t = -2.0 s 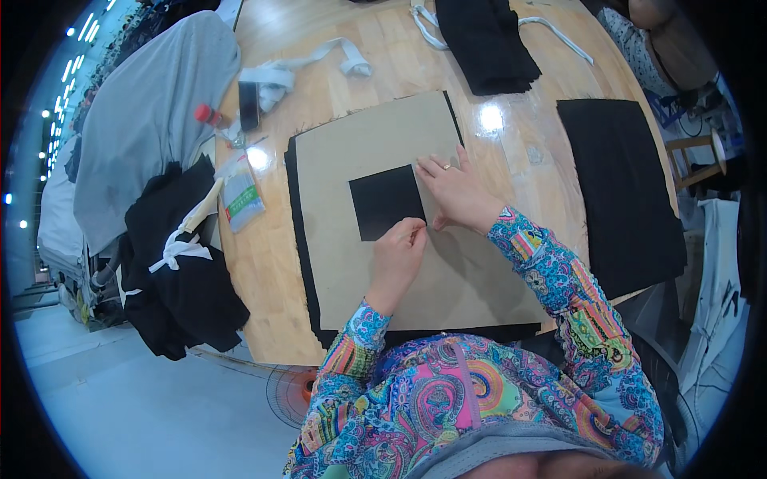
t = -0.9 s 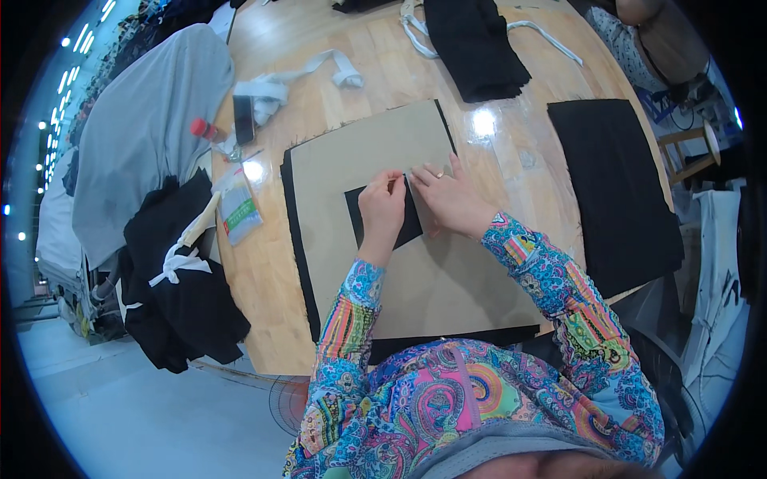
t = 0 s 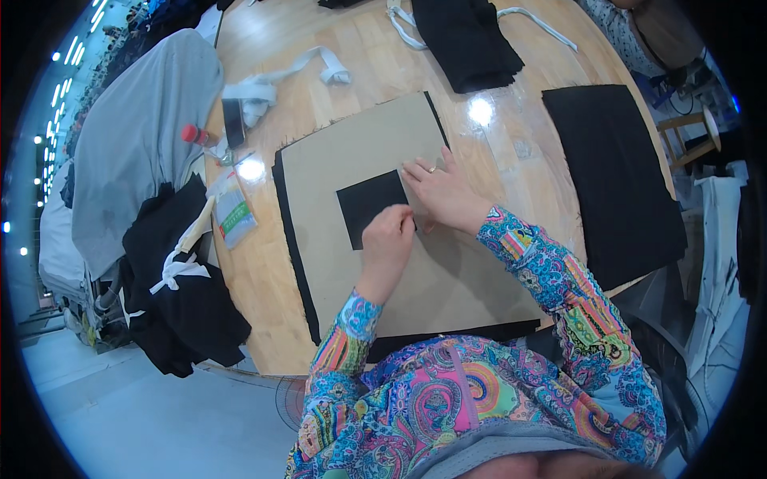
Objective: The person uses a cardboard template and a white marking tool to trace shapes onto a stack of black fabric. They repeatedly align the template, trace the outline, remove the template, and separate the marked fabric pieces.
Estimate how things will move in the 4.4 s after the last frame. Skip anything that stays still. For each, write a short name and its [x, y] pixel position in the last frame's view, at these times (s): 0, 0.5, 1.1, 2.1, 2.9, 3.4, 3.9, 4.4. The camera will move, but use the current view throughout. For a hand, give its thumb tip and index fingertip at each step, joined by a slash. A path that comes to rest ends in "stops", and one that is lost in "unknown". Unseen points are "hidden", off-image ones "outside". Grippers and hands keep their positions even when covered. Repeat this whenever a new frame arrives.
cardboard template with pocket cutout: [427, 254] [427, 254] [403, 261] [260, 302] stops
thin white marking pen: [409, 214] [358, 261] [305, 310] [227, 382] [416, 320] [391, 320] [356, 280] [377, 267]
black fabric panel: [372, 201] [372, 201] [372, 201] [372, 201] [387, 229] [402, 230] [399, 200] [613, 279]
left hand: [407, 215]/[407, 211] [338, 257]/[338, 253] [314, 282]/[303, 284] [213, 362]/[211, 363] [417, 332]/[415, 329] [397, 318]/[397, 317] [365, 296]/[367, 295] [420, 285]/[411, 286]
right hand: [431, 223]/[409, 174] [434, 228]/[409, 174] [437, 220]/[411, 165] [455, 323]/[455, 310] [451, 328]/[454, 311] [442, 309]/[441, 302] [459, 270]/[450, 253] [647, 281]/[665, 262]

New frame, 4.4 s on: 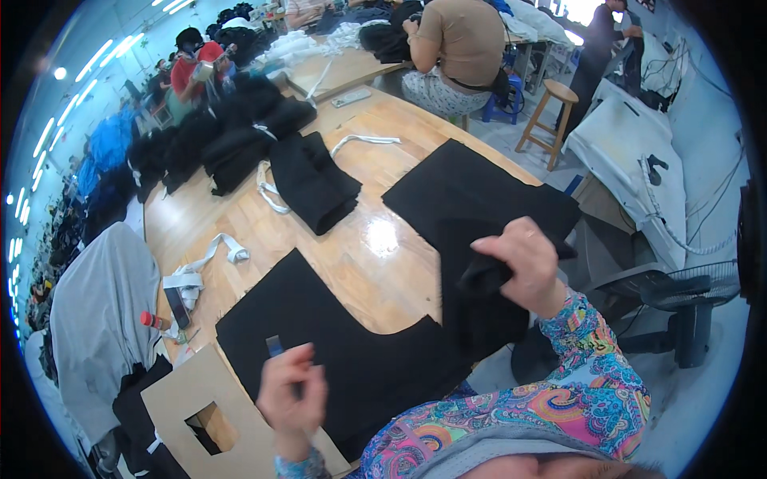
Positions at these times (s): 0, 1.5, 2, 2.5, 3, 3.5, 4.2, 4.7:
thin white marking pen: [283, 365] [446, 271] [318, 337] [301, 148] [467, 248] [501, 301] [455, 342] [419, 370]
black fabric panel: [485, 287] [505, 266] [510, 246] [418, 152] [463, 195] [486, 216] [468, 220] [468, 220]
left hand: [320, 370]/[308, 370] [448, 259]/[441, 254] [356, 307]/[336, 314] [324, 118]/[316, 130] [474, 261]/[476, 260] [501, 298]/[505, 297] [316, 369]/[309, 369] [429, 384]/[422, 379]
right hand: [496, 267]/[481, 245] [524, 230]/[494, 202] [623, 176]/[610, 140] [516, 48]/[497, 35] [562, 148]/[559, 148] [580, 202]/[578, 201] [488, 210]/[484, 192] [312, 260]/[313, 251]

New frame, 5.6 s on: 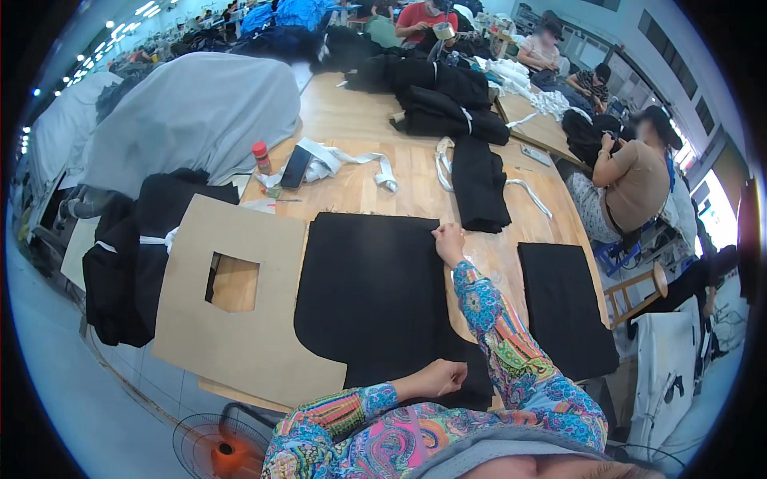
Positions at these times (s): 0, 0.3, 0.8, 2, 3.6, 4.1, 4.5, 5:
cardboard template with pocket cutout: [254, 319] [254, 319] [254, 319] [202, 278] [418, 316] [411, 322] stops
left hand: [460, 386]/[456, 383] [471, 388]/[468, 384] [250, 324]/[240, 325] [70, 290]/[67, 301] [327, 350]/[322, 353] [332, 359]/[328, 360] stops
right hand: [433, 233]/[437, 233] [443, 232]/[448, 231] [400, 345]/[399, 313] [473, 351]/[478, 339] [455, 254]/[453, 230] [348, 244]/[350, 221] [349, 245]/[352, 222] unknown

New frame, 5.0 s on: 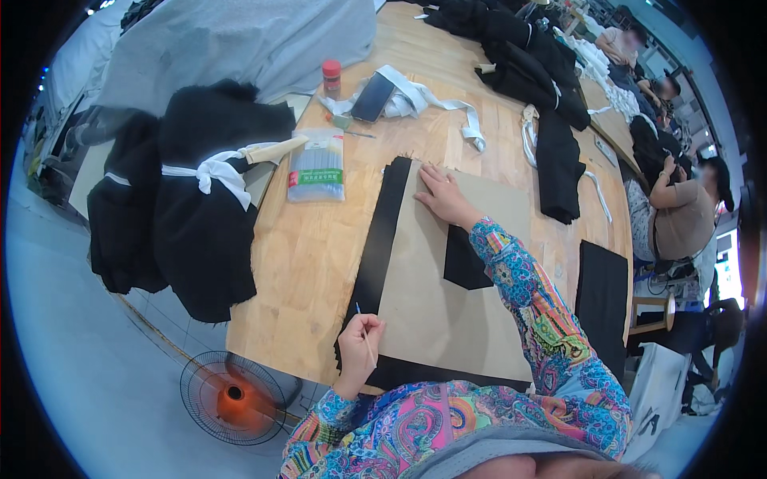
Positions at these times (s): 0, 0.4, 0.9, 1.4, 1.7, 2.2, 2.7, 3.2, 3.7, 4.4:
thin white marking pen: [366, 334] [359, 351] [357, 350] [357, 351] [357, 350] [406, 287] [401, 275] [435, 252] [466, 230] [462, 229]
left hand: [382, 321]/[378, 323] [375, 339]/[368, 342] [369, 338]/[360, 341] [366, 338]/[359, 339] [366, 338]/[359, 338] [408, 290]/[406, 276] [407, 276]/[401, 267] [436, 232]/[434, 236] [470, 229]/[468, 224] [469, 230]/[465, 226]

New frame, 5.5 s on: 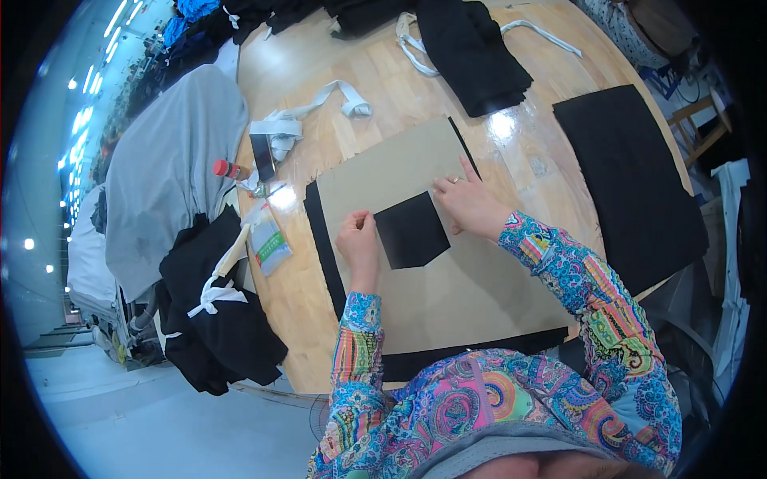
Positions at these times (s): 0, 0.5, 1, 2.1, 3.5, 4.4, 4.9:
thin white marking pen: [356, 220] [351, 221] [363, 233] [411, 271] [439, 253] [416, 270] [411, 221]
left hand: [369, 214]/[366, 214] [363, 215]/[362, 215] [372, 230]/[369, 229] [418, 267]/[416, 265] [446, 250]/[445, 248] [419, 269]/[419, 266] [416, 217]/[414, 216]

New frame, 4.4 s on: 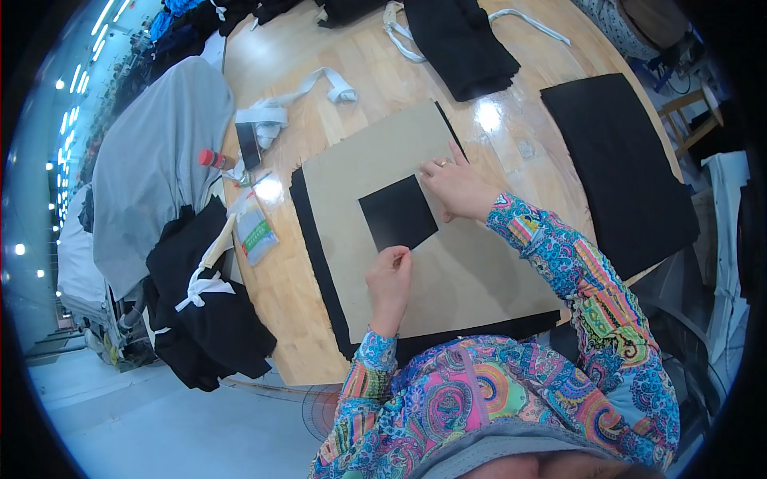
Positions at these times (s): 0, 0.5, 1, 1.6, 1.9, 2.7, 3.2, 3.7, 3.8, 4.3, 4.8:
cardboard template with pocket cutout: [437, 254] [437, 254] [437, 254] [437, 254] [437, 254] [432, 255] [218, 238] [229, 283] stops
thin white marking pen: [401, 255] [395, 206] [401, 182] [426, 224] [426, 237] [284, 319] [224, 351] [340, 327] [366, 320] [380, 335] [368, 324]
left hand: [405, 254]/[404, 251] [400, 202]/[399, 201] [406, 177]/[404, 175] [428, 221]/[426, 217] [427, 235]/[426, 230] [343, 287]/[332, 291] [222, 332]/[217, 339] [297, 330]/[296, 326] [374, 338]/[371, 330] [385, 340]/[385, 335] [383, 327]/[377, 324]
right hand: [450, 213]/[430, 181] [448, 214]/[429, 184] [447, 214]/[433, 188] [448, 214]/[434, 187] [448, 215]/[433, 188] [450, 212]/[430, 176] [455, 293]/[449, 257] [466, 328]/[452, 298] stops

